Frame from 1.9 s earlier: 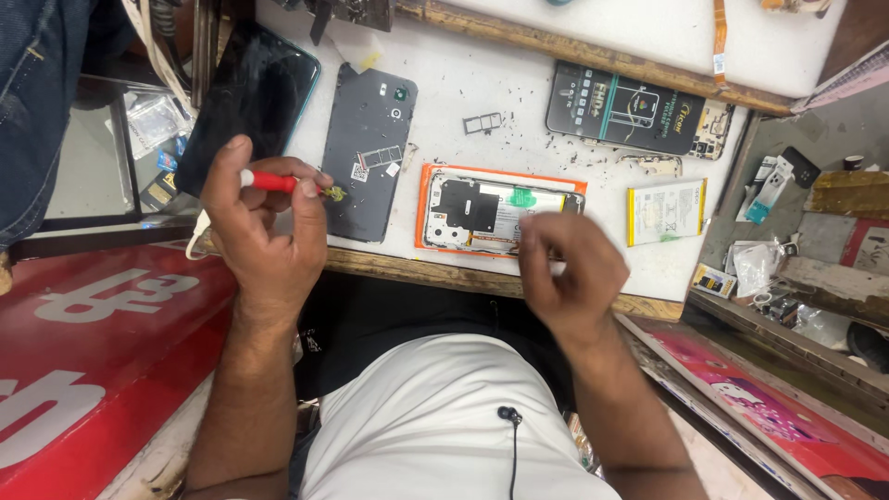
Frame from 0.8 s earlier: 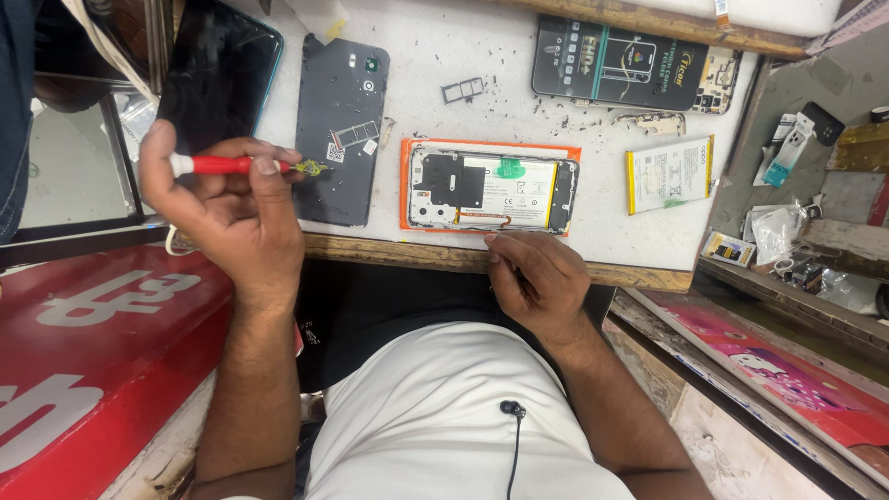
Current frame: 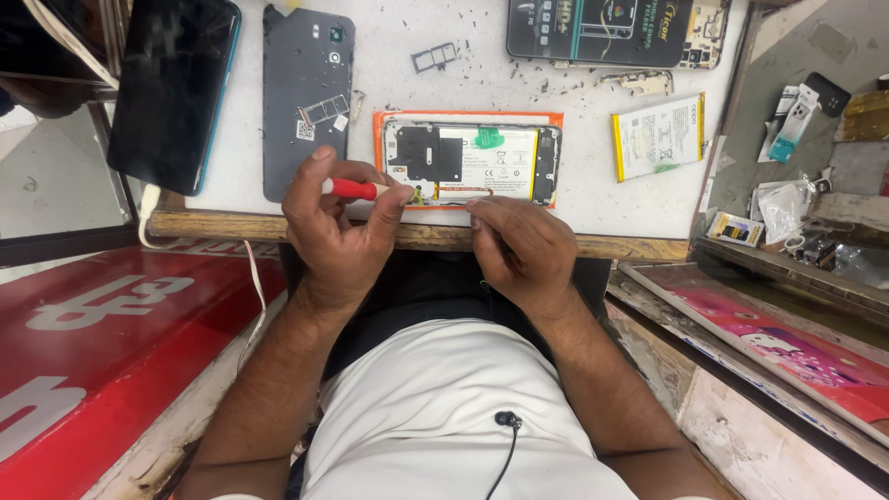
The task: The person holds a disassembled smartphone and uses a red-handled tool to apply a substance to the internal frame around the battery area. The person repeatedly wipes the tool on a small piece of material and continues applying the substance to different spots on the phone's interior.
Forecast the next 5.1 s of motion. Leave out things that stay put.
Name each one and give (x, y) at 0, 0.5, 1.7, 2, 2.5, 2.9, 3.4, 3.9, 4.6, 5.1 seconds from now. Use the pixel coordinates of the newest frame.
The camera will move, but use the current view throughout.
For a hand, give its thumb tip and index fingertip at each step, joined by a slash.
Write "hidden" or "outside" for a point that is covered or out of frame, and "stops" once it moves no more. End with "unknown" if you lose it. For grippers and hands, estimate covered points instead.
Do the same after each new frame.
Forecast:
red-handled screwdriver: (372, 192) (381, 196) (437, 196) (416, 191) (406, 182) hidden hidden hidden hidden hidden
left hand: (409, 189)/(330, 151) (416, 194)/(348, 163) (452, 199)/(487, 189) (429, 199)/(447, 182) (452, 199)/(429, 165) (425, 222)/(452, 210) (449, 226)/(468, 205) (439, 224)/(453, 197) (434, 219)/(447, 196) (431, 216)/(440, 194)
right hand: (481, 216)/(475, 205) (471, 227)/(461, 209) (464, 213)/(461, 196) (461, 215)/(452, 196) (464, 219)/(457, 202) (469, 222)/(460, 206) (465, 221)/(459, 203) stops

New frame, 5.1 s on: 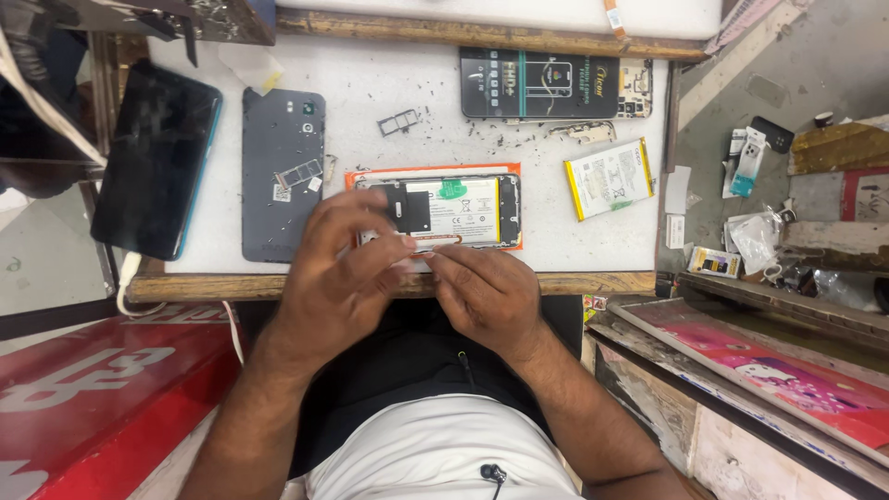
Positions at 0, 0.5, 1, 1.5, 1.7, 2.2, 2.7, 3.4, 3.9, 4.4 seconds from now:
red-handled screwdriver: hidden (393, 266) (378, 277) (381, 279) (359, 282) (361, 289) (372, 322) (406, 315) (347, 299) (220, 237)
left hand: (408, 265)/(413, 242) (406, 279)/(392, 242) (417, 277)/(343, 253) (409, 290)/(358, 273) (385, 288)/(316, 273) (377, 298)/(312, 280) (366, 334)/(330, 286) (400, 316)/(384, 273) (349, 308)/(308, 246) (249, 232)/(154, 213)
right hand: (440, 274)/(433, 257) (432, 287)/(434, 257) (429, 292)/(437, 286) (439, 288)/(446, 283) (437, 290)/(447, 287) (452, 291)/(462, 289) (462, 370)/(466, 365) (454, 358)/(464, 349) (434, 356)/(438, 351) (498, 270)/(489, 265)

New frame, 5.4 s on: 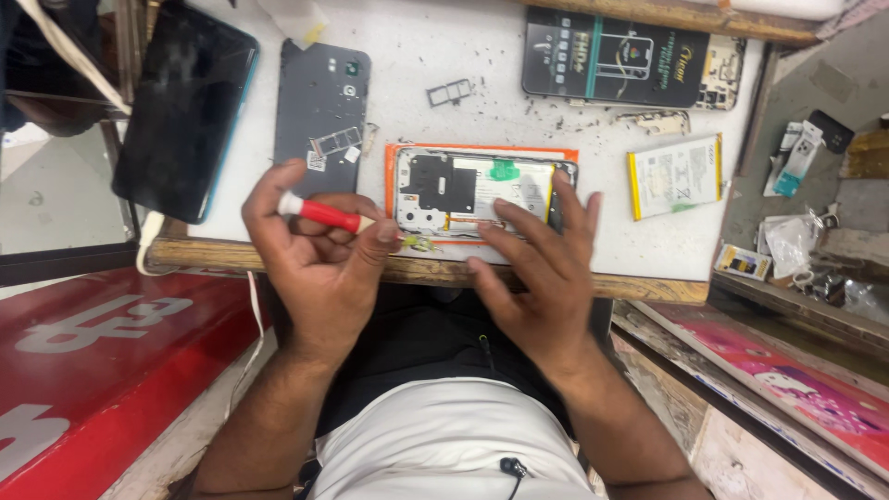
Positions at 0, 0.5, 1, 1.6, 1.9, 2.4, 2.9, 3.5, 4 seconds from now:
red-handled screwdriver: (356, 224) (379, 233) (410, 261) (428, 279) (355, 180) (363, 160) (396, 138) stops
left hand: (388, 227)/(302, 178) (412, 235)/(325, 184) (443, 270)/(375, 232) (464, 287)/(435, 257) (388, 181)/(319, 150) (394, 159)/(337, 123) (412, 145)/(419, 83) (403, 135)/(425, 78) (409, 145)/(421, 93)
right hand: (473, 259)/(482, 231) (461, 260)/(471, 259) (461, 260)/(470, 259) (456, 260)/(464, 247) (438, 255)/(451, 218) (444, 248)/(448, 221) (461, 238)/(454, 225) (472, 232)/(470, 206) (463, 230)/(459, 208)

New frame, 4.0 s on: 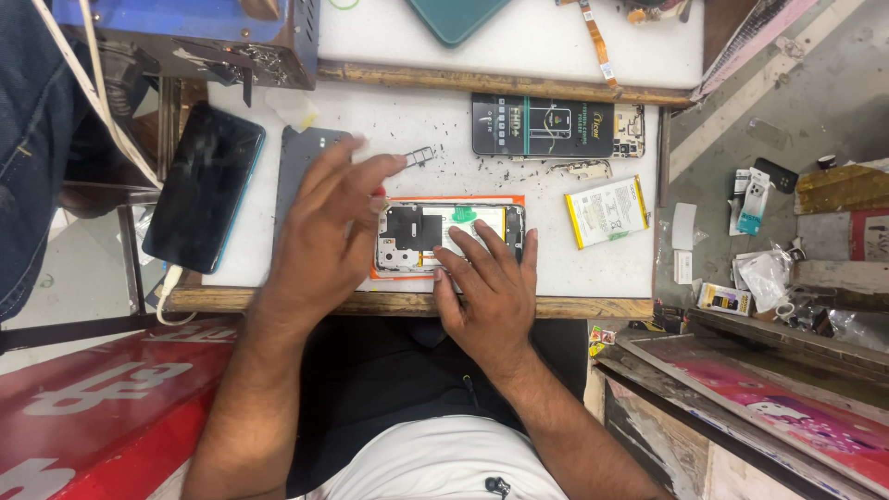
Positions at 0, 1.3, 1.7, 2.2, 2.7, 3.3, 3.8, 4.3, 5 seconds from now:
red-handled screwdriver: (379, 192) (274, 166) (279, 192) (370, 248) (392, 259) (400, 270) (407, 276) (331, 233) (346, 231)
left hand: (388, 199)/(394, 158) (293, 158)/(227, 102) (302, 183)/(223, 142) (388, 254)/(330, 205) (409, 264)/(362, 220) (419, 274)/(375, 239) (432, 275)/(393, 254) (347, 229)/(295, 203) (371, 226)/(335, 196)
right hand: (443, 273)/(438, 253) (442, 269)/(437, 249) (441, 272)/(436, 252) (434, 277)/(442, 257) (444, 273)/(444, 271) (446, 274)/(444, 272) (445, 274)/(446, 270) (443, 275)/(445, 247) (452, 272)/(447, 247)

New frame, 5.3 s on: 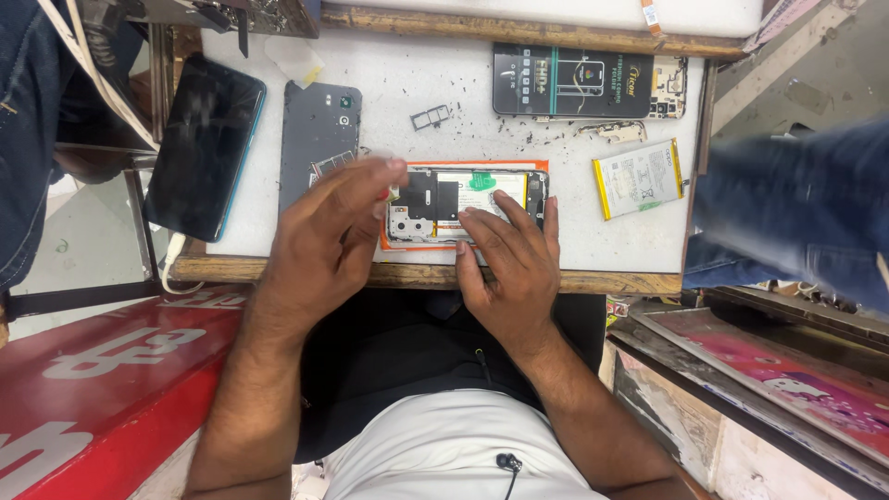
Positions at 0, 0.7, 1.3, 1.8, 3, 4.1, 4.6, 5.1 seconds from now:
red-handled screwdriver: (381, 196) (378, 193) hidden hidden (262, 192) (262, 199) (332, 216) (331, 214)
left hand: (386, 206)/(387, 165) (386, 200)/(392, 163) (399, 196)/(404, 169) (392, 193)/(401, 157) (278, 193)/(204, 153) (285, 196)/(195, 163) (354, 217)/(280, 177) (352, 212)/(279, 173)

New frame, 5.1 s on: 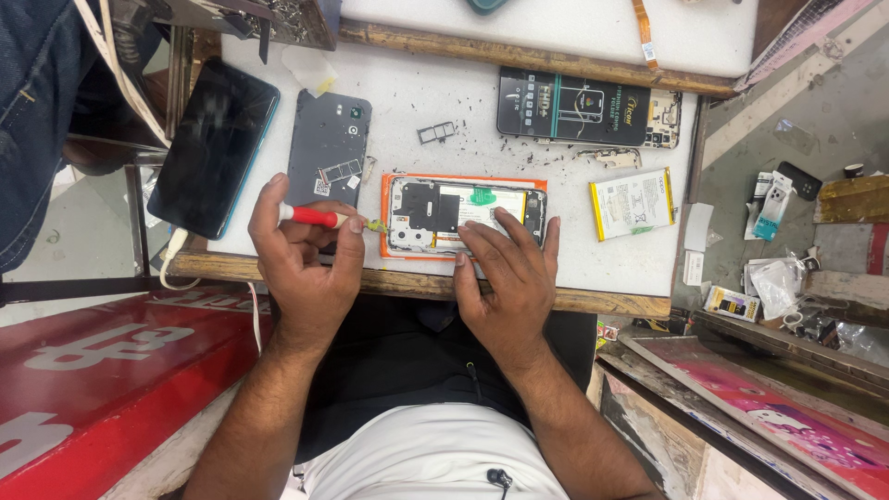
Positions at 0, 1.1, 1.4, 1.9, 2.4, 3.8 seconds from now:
red-handled screwdriver: (332, 219) (385, 234) hidden hidden hidden (327, 233)
left hand: (353, 219)/(285, 176) (390, 236)/(400, 207) (390, 243)/(410, 213) (378, 236)/(396, 206) (391, 235)/(400, 207) (342, 236)/(282, 192)

